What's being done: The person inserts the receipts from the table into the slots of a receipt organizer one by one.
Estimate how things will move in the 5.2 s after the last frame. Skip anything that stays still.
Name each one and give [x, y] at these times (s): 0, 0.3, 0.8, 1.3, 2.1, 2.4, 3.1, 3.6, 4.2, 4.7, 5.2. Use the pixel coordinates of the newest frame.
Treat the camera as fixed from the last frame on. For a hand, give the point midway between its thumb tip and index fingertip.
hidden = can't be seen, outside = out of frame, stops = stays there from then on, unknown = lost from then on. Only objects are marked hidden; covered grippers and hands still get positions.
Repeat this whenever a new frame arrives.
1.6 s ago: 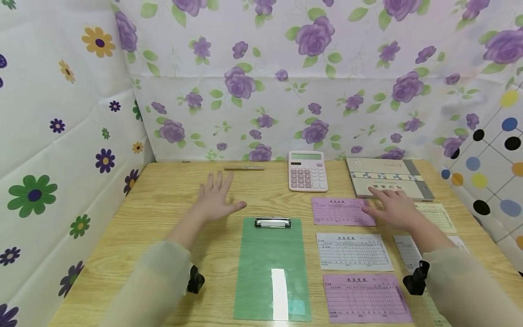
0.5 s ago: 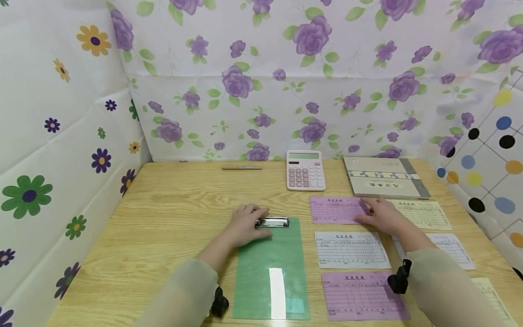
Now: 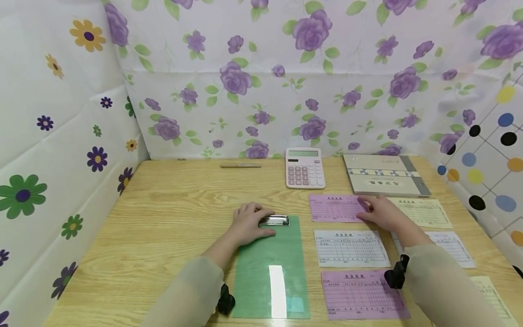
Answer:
pink receipt: [339, 209] [338, 210] [339, 208] [341, 207] [343, 206] [339, 210] [322, 236] [306, 249] [286, 258] [279, 262] [278, 262]
right hand: [352, 204] [349, 204] [349, 205] [352, 201] [356, 199] [353, 202] [333, 221] [315, 229] [296, 236] [289, 240] [286, 242]

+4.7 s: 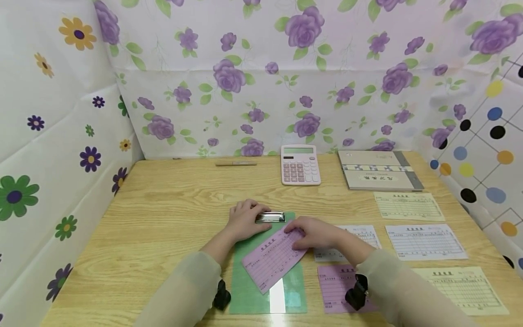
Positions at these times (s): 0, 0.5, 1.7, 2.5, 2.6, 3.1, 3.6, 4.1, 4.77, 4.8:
pink receipt: [275, 259] [275, 259] [272, 257] [267, 246] [267, 245] [268, 249] [266, 239] [268, 238] stops
right hand: [285, 237] [282, 239] [281, 238] [281, 231] [281, 231] [282, 234] [280, 229] [279, 226] stops

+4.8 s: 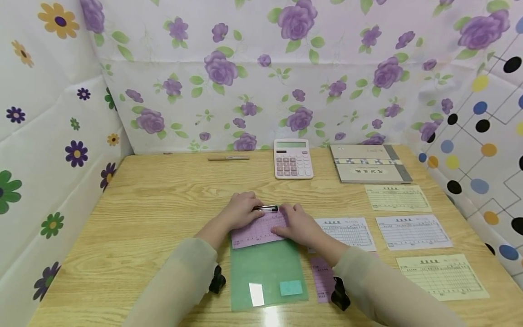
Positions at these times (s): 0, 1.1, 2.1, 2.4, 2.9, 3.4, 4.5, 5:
right hand: [272, 217] [272, 218] [290, 224] [301, 220] [325, 218] [345, 226] [349, 226] [349, 225]

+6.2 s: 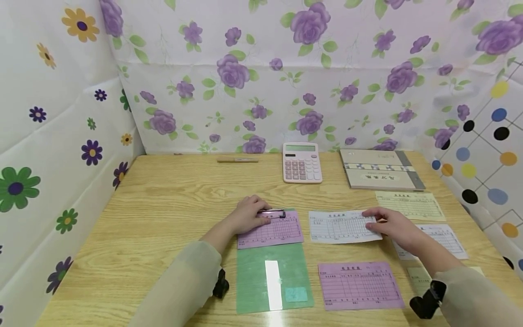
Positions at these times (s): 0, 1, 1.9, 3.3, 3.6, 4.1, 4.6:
white receipt: [345, 226] [351, 220] [312, 230] [277, 249] [276, 249] stops
right hand: [357, 218] [363, 207] [324, 212] [288, 228] stops

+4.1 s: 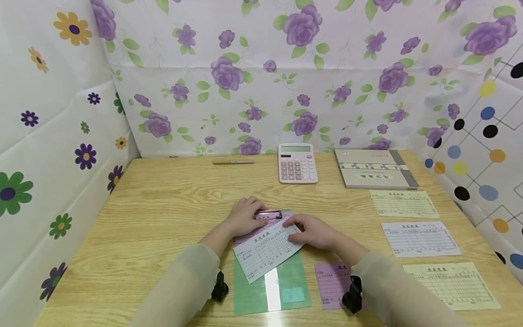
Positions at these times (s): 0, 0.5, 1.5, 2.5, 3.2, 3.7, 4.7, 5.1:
white receipt: [270, 249] [270, 246] [268, 243] [264, 233] [265, 235] [264, 230] stops
right hand: [281, 229] [282, 230] [279, 230] [279, 220] stops

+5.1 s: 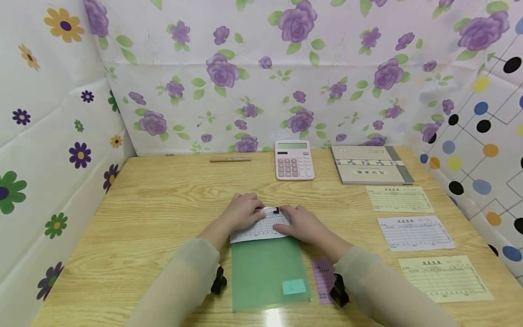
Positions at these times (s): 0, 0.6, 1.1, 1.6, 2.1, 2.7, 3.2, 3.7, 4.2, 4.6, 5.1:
pink receipt: [324, 282] [324, 282] [324, 282] [324, 282] [324, 282] [352, 278] [347, 256] [346, 251] stops
right hand: [273, 215] [275, 219] [288, 222] [313, 228] [335, 238] [350, 253] [348, 237] [357, 244] stops

